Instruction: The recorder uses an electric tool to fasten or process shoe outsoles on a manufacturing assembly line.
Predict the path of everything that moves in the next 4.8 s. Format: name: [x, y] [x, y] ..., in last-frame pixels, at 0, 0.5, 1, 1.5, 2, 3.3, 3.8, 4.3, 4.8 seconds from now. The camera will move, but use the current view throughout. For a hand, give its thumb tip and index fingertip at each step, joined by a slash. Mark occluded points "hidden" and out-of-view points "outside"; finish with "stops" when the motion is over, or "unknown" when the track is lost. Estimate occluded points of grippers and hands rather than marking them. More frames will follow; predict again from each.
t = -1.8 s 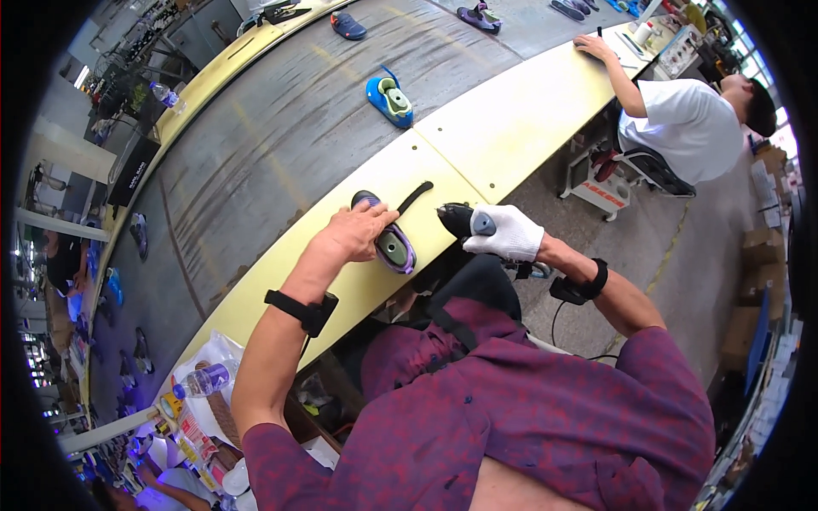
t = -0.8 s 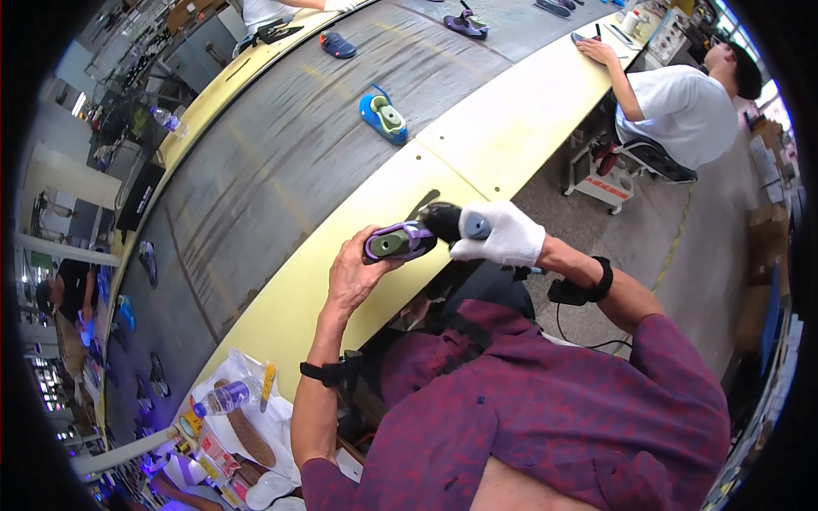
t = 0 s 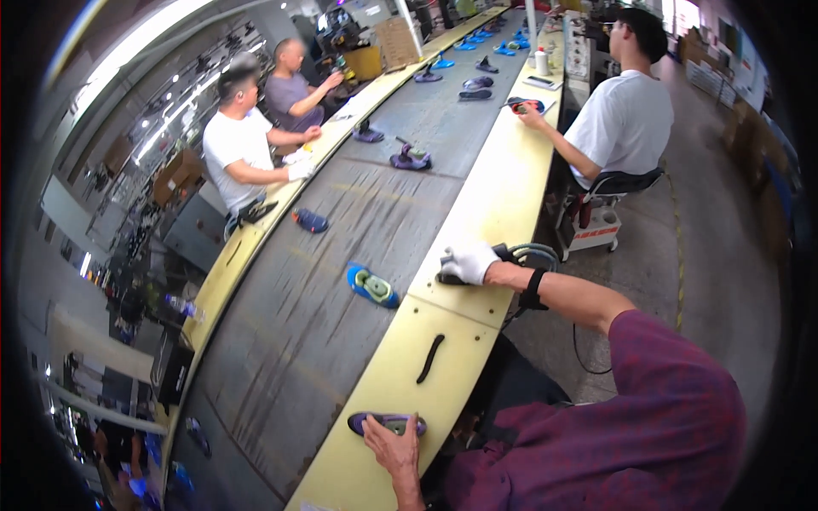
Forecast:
purple shoe on green last: [387, 424] [352, 419] [328, 416] [305, 413] [283, 409] stops
bright blue shoe on green last: [373, 286] [373, 286] [373, 286] [371, 293] [368, 301] [410, 408] [410, 408] [409, 410] [420, 407]
left hand: [415, 419]/[366, 421] [348, 428]/[336, 412] [303, 396]/[287, 388] [380, 300]/[365, 310] [363, 320]/[363, 316] [398, 408]/[396, 407] [387, 403]/[390, 397] [427, 427]/[418, 421] [422, 431]/[420, 421]
right hand: [444, 271]/[448, 257] [441, 273]/[451, 263] [436, 275]/[445, 265] [439, 272]/[446, 263] [443, 271]/[448, 270] [421, 392]/[408, 385] [412, 398]/[410, 393] [412, 398]/[415, 393] [411, 401]/[407, 397]

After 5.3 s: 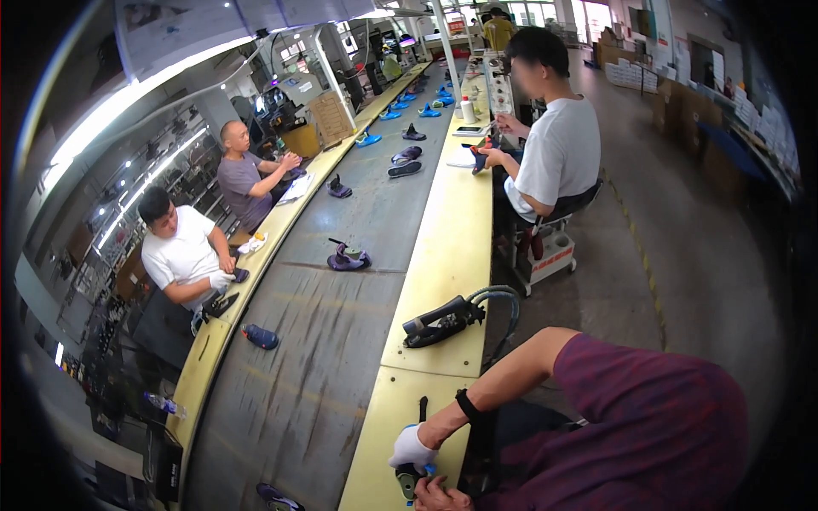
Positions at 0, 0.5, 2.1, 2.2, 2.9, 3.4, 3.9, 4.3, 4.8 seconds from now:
bright blue shoe on green last: [413, 475] [415, 479] [412, 459] [413, 460] [409, 465] [386, 484] [399, 477] [412, 462] [412, 463]
black electric iron tool with gray handle: [441, 322] [441, 322] [441, 322] [441, 322] [441, 322] [441, 322] [442, 325] [434, 360] [417, 441]
left hand: [447, 485]/[440, 477] [418, 479]/[394, 475] [414, 473]/[398, 471] [415, 473]/[399, 470] [413, 480]/[388, 475] [401, 483]/[359, 487] [406, 488]/[383, 468] [425, 475]/[392, 468] [432, 467]/[393, 463]
right hand: [422, 471]/[404, 466] [421, 475]/[405, 467] [392, 463]/[395, 460] [393, 464]/[396, 461] [377, 461]/[382, 459] [393, 361]/[392, 350] [418, 342]/[426, 333] [434, 375]/[434, 359] [434, 449]/[430, 428]

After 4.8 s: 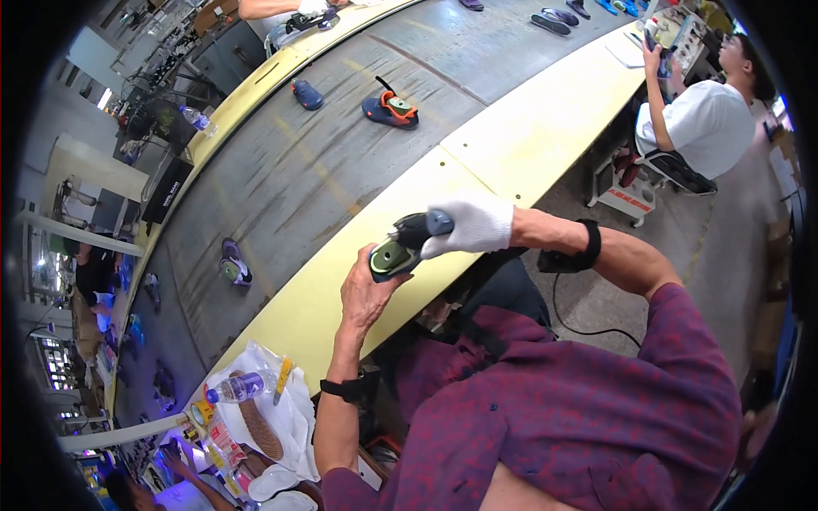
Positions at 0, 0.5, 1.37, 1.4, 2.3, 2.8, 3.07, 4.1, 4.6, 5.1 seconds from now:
bright blue shoe on green last: [394, 258] [401, 257] [331, 212] [327, 207] [282, 210] stops
navy and orange shoe on green last: [390, 110] [390, 110] [390, 110] [390, 110] [377, 112] [354, 189] [405, 241] [429, 257] stops
black electric iron tool with gray handle: [422, 229] [425, 229] [500, 152] [502, 152] [531, 146] stops
left hand: [408, 274]/[377, 246] [405, 278]/[384, 240] [325, 223]/[320, 215] [322, 216]/[314, 208] [393, 247]/[370, 231] [365, 244]/[344, 232] [417, 261]/[389, 247] [402, 259]/[409, 245] [403, 258]/[410, 249] [397, 250]/[408, 241]
right hand: [427, 253]/[439, 230] [430, 255]/[441, 229] [481, 147]/[486, 139] [483, 146]/[488, 138] [386, 136]/[398, 121] [357, 203]/[365, 203] [416, 275]/[413, 267] [433, 250]/[417, 243] [431, 252]/[416, 251] [428, 254]/[415, 257]

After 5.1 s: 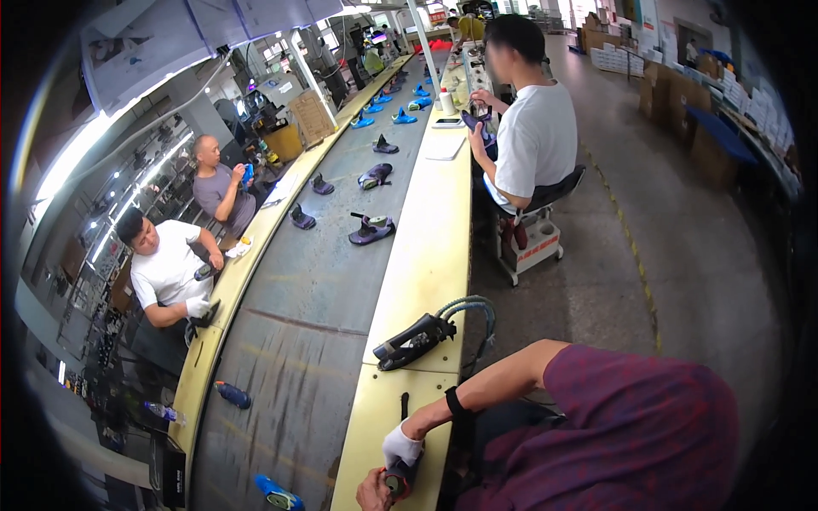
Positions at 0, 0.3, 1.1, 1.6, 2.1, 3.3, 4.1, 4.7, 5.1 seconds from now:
navy and orange shoe on green last: [400, 474] [402, 472] [402, 475] [400, 472] [387, 460] [400, 461] [403, 462] [402, 467] [399, 469]
black electric iron tool with gray handle: [413, 342] [413, 342] [413, 342] [413, 342] [413, 342] [413, 342] [402, 350] [395, 454] [385, 452]
left hand: [382, 476]/[385, 465] [400, 488]/[391, 487] [399, 490]/[387, 482] [406, 476]/[388, 475] [401, 472]/[385, 466] [415, 475]/[385, 472] [405, 471]/[401, 480] [409, 476]/[410, 477] [408, 475]/[410, 474]
right hand: [407, 465]/[400, 472] [411, 469]/[405, 470] [413, 474]/[398, 467] [411, 474]/[402, 467] [424, 454]/[412, 456] [388, 467]/[386, 461] [388, 367]/[394, 356] [412, 455]/[412, 436] [404, 459]/[404, 442]

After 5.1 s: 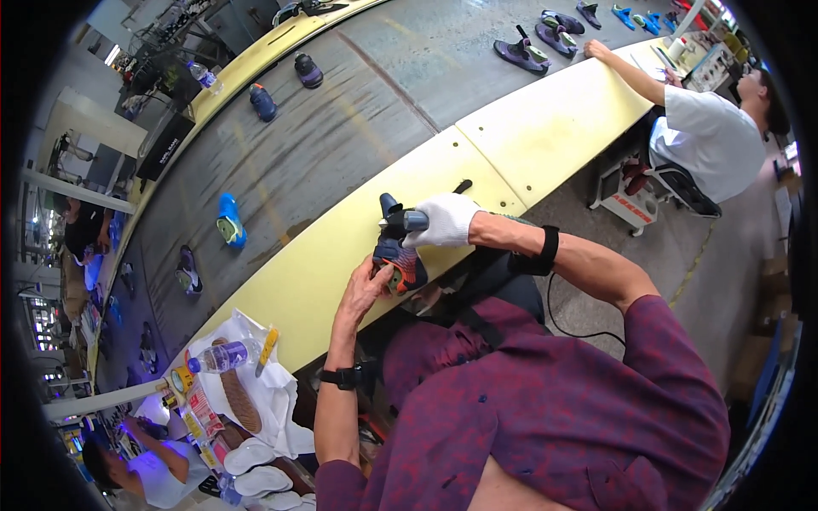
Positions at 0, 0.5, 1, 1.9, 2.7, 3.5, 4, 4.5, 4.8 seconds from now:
navy and orange shoe on green last: [397, 250] [397, 245] [395, 246] [402, 241] [398, 244] [422, 227] [429, 222] [430, 213] [427, 228]
black electric iron tool with gray handle: [405, 222] [426, 228] [396, 223] [413, 229] [409, 221] [479, 187] [496, 199] [481, 190] [469, 205]
left hand: [393, 263]/[393, 262] [391, 263]/[388, 262] [392, 263]/[390, 262] [395, 261]/[388, 253] [394, 263]/[387, 253] [420, 249]/[401, 218] [422, 248]/[423, 211] [431, 234]/[406, 204] [411, 249]/[402, 214]
right hand: [409, 244]/[421, 228] [428, 249]/[442, 234] [402, 244]/[417, 232] [420, 252]/[433, 240] [415, 243]/[427, 231] [483, 210]/[491, 193] [497, 224]/[508, 213] [483, 223]/[495, 208] [473, 225]/[483, 211]

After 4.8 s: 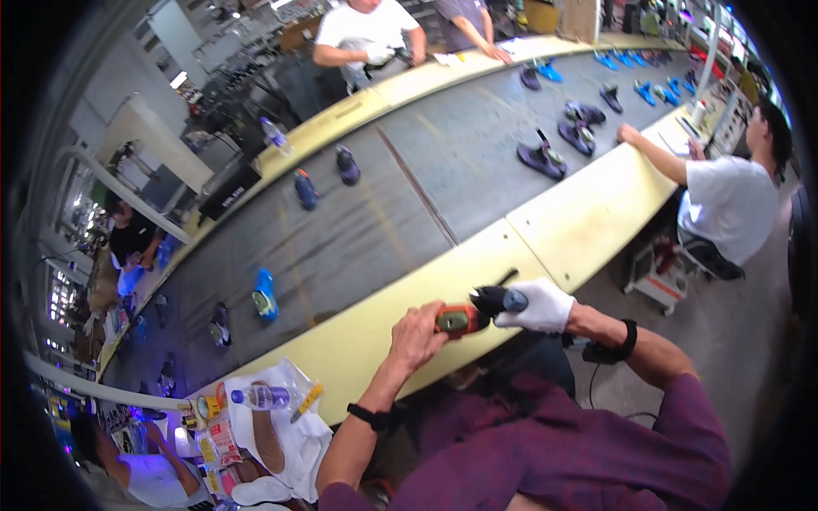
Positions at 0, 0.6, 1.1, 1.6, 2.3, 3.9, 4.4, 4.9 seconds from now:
navy and orange shoe on green last: [459, 319] [412, 324] [348, 264] [337, 240] stops
black electric iron tool with gray handle: [497, 301] [542, 242] [547, 246] [550, 245] [550, 246] [551, 242] [550, 235] [559, 248]
left hand: [443, 336]/[438, 304] [438, 334]/[396, 319] [341, 261]/[344, 262] [417, 314]/[405, 299] [421, 313]/[407, 298] [424, 312]/[409, 295] [432, 307]/[417, 289] [436, 305]/[420, 287]
right hand: [499, 320]/[509, 308] [521, 229]/[529, 224] [517, 233]/[527, 229] [516, 233]/[526, 227] [517, 233]/[529, 229] [568, 207]/[567, 206] [558, 235]/[556, 223] [569, 268]/[564, 254]

